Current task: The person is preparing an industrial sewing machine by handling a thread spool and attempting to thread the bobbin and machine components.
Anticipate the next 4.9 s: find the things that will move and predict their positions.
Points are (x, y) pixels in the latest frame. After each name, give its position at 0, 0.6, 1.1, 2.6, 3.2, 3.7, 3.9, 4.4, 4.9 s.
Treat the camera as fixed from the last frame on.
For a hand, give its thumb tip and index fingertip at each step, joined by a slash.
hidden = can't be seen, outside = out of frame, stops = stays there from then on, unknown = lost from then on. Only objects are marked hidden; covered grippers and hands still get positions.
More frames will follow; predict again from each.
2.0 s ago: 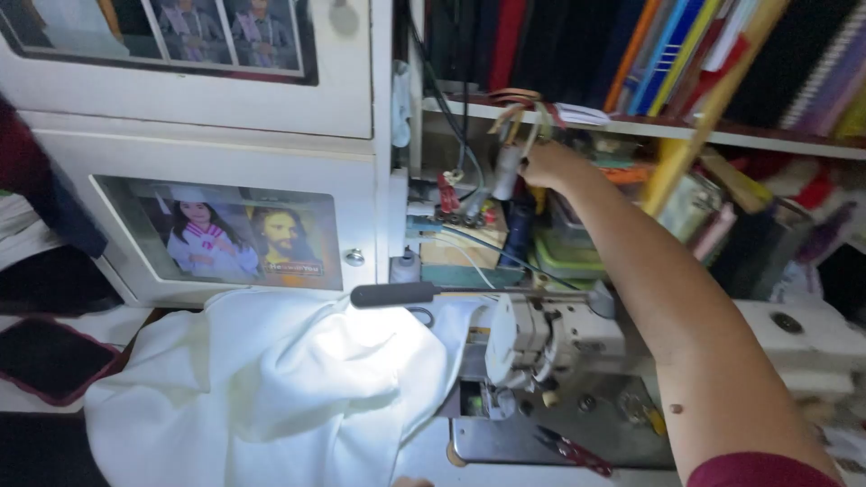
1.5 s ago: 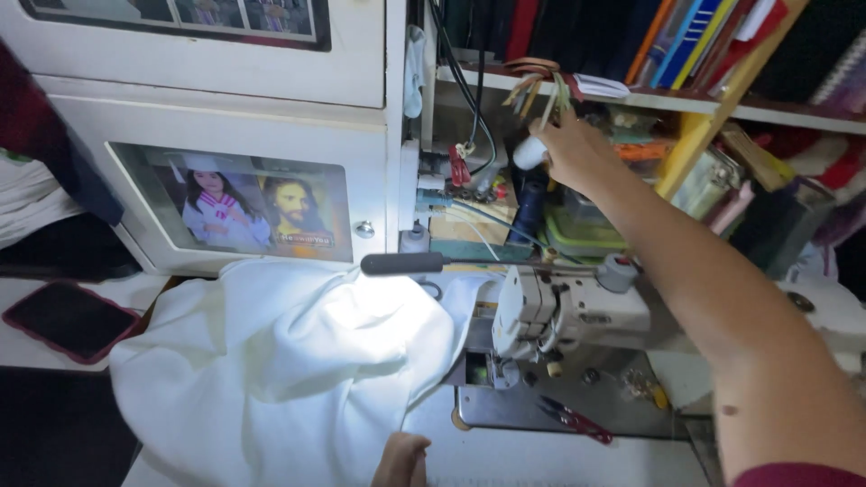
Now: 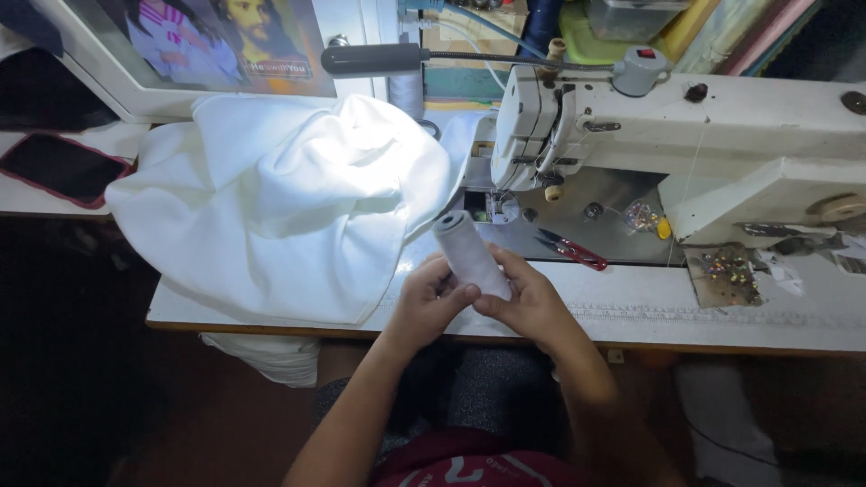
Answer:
white thread spool: (472, 257) (464, 269) (454, 276) (397, 265) (421, 256) (496, 233) (511, 229) (514, 237) (516, 227)
left hand: (478, 282)/(464, 286) (463, 265)/(453, 254) (420, 285)/(421, 241) (361, 288)/(361, 263) (446, 273)/(437, 235) (516, 243)/(513, 212) (531, 243)/(526, 204) (453, 239)/(439, 222) (515, 258)/(508, 221)
right hand: (473, 302)/(480, 247) (465, 300)/(486, 247) (466, 305)/(479, 253) (503, 335)/(499, 343) (556, 208)/(549, 214) (666, 219)/(654, 223) (678, 218)/(660, 218) (603, 223)/(576, 222) (539, 258)/(539, 267)

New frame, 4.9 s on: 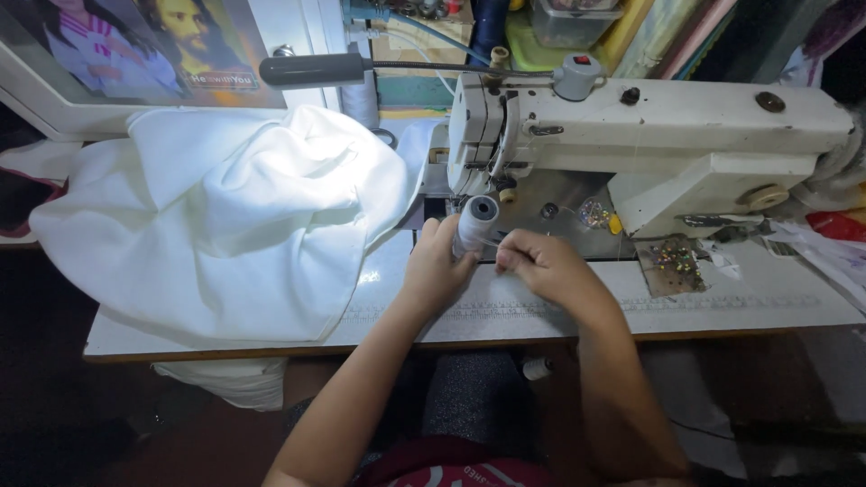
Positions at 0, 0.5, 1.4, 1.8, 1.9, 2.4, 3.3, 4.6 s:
white thread spool: (474, 226) (498, 256) (495, 275) (502, 267) (518, 254) (532, 219) stops
left hand: (476, 256)/(467, 221) (494, 284)/(490, 246) (370, 269)/(386, 275) (333, 257)/(341, 257) (331, 259)/(340, 261) (399, 293)/(401, 288) (323, 273)/(323, 249) (373, 261)/(388, 244)
right hand: (498, 254)/(498, 264) (508, 164)/(500, 182) (471, 224)/(472, 226) (507, 266)/(508, 234) (522, 254)/(524, 224) (488, 273)/(481, 233) (425, 242)/(420, 245) (415, 246)/(409, 261)

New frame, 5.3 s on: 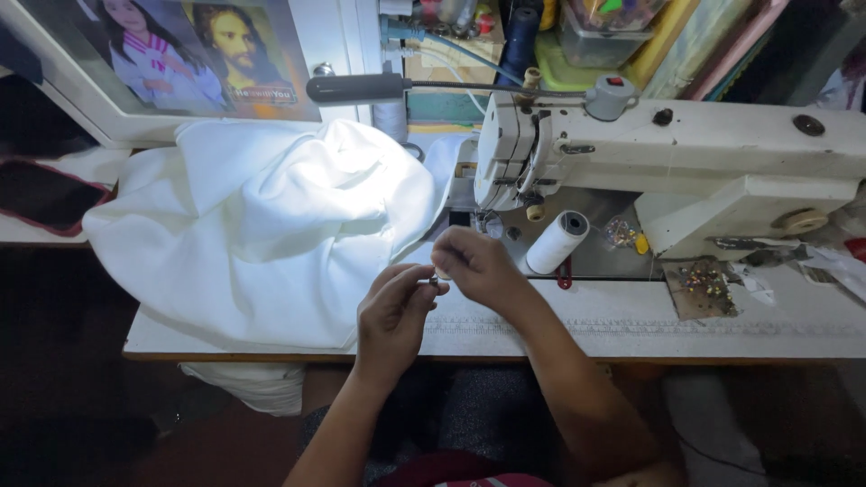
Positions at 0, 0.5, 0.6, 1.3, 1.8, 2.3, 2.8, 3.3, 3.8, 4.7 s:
white thread spool: (556, 242) (556, 242) (556, 242) (556, 242) (556, 242) (556, 242) (556, 242) (542, 266) (527, 291) (500, 299)
small metal bobbin: (433, 280) (442, 283) (447, 285) (454, 285) (459, 263) (464, 238) (470, 253) (449, 220) (444, 142) (436, 252)
left hand: (430, 285)/(431, 266) (440, 286)/(437, 271) (446, 292)/(444, 275) (437, 291)/(443, 274) (435, 260)/(443, 244) (468, 248)/(469, 231) (469, 260)/(470, 244) (443, 234)/(441, 215) (442, 154)/(429, 130) (437, 262)/(438, 249)
right hand: (434, 254)/(432, 261) (440, 280)/(440, 282) (437, 257)/(439, 261) (454, 260)/(452, 269) (458, 263)/(454, 265) (471, 265)/(472, 271) (464, 236)/(467, 237) (513, 235)/(524, 210) (527, 300)/(526, 246) (434, 230)/(424, 221)

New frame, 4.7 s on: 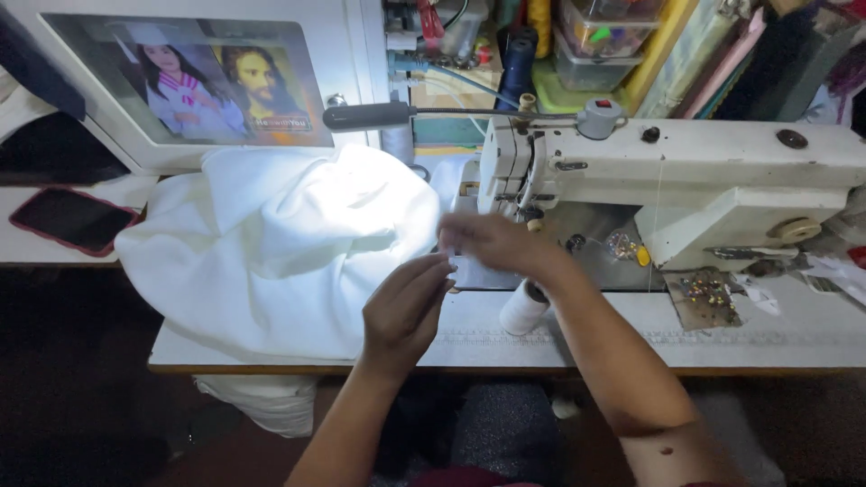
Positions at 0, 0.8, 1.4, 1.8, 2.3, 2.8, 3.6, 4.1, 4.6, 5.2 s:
white thread spool: (525, 306) (525, 306) (488, 281) (489, 278) (515, 272) (538, 278) (530, 286) stops
small metal bobbin: (448, 264) (452, 254) (423, 166) hidden hidden hidden (439, 254) (452, 289) (460, 282) (477, 278)
left hand: (448, 274)/(450, 261) (446, 255)/(442, 244) (415, 178)/(406, 156) (430, 118)/(416, 101) (388, 168)/(374, 151) (423, 138)/(407, 104) (440, 261)/(439, 247) (452, 297)/(459, 289) (460, 294)/(464, 286) (475, 286)/(483, 279)
right hand: (445, 245)/(435, 237) (460, 270)/(460, 276) (506, 311)/(487, 272) (484, 307)/(475, 252) (511, 294)/(514, 240) (546, 299)/(544, 240) (458, 292)/(446, 289) (458, 274)/(455, 283) (466, 280)/(467, 289) (489, 267)/(492, 269)

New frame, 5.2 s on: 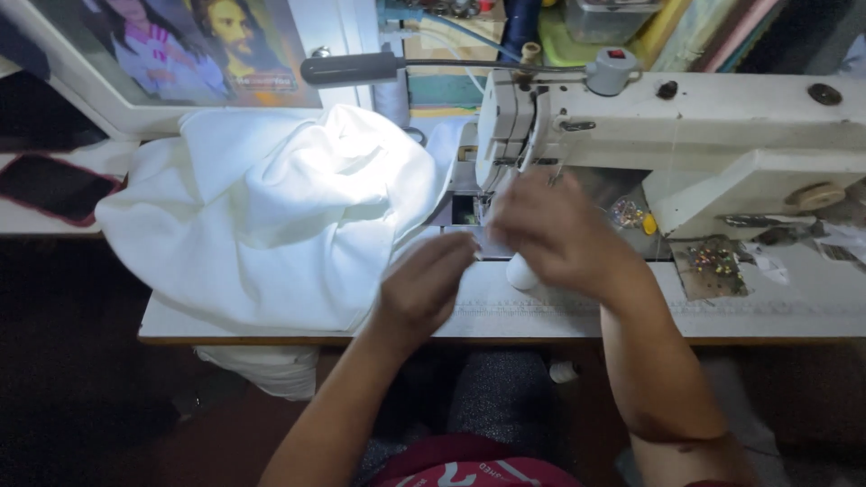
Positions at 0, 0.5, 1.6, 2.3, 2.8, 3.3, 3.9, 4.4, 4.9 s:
white thread spool: (522, 273) (522, 273) (522, 273) (473, 380) (439, 394) (435, 383) stops
small metal bobbin: (476, 249) (505, 249) (436, 201) (304, 192) (360, 238) (402, 282) (434, 316) (436, 308) (419, 315)
left hand: (474, 257)/(483, 250) (496, 245)/(497, 229) (434, 212)/(427, 197) (290, 215)/(276, 188) (308, 282)/(295, 257) unknown
right hand: (490, 236)/(493, 239) (511, 217)/(518, 227) (521, 264)/(525, 226) (494, 399)/(481, 339) (442, 410)/(438, 366) (435, 395)/(424, 362) (563, 307)/(546, 282) (442, 297)/(430, 288) (437, 333)/(427, 332)

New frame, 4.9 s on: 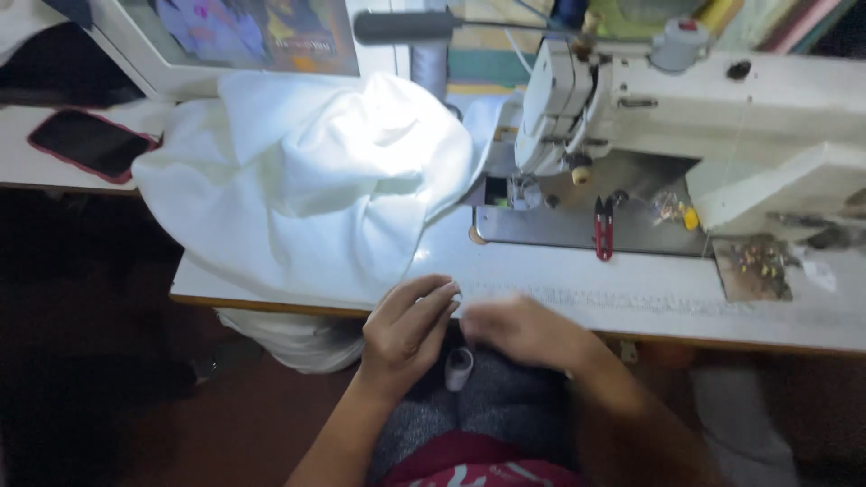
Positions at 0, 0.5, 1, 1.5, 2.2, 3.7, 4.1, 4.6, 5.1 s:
small metal bobbin: (455, 295) (492, 287) (471, 283) (493, 286) (495, 289) (475, 281) (468, 277) (475, 281) (493, 294)
left hand: (460, 303)/(462, 293) (485, 287)/(492, 279) (472, 286)/(479, 279) (486, 293)/(495, 287) (488, 301)/(496, 295) (469, 292)/(480, 282) (460, 290)/(470, 277) (470, 290)/(473, 279) (476, 307)/(485, 292)
right hand: (468, 316)/(457, 314) (482, 251)/(477, 258) (493, 303)/(480, 314) (483, 264)/(471, 259) (491, 275)/(472, 271) (487, 311)/(486, 307) (477, 317)/(487, 329) (482, 317)/(499, 327) (488, 270)/(491, 282)

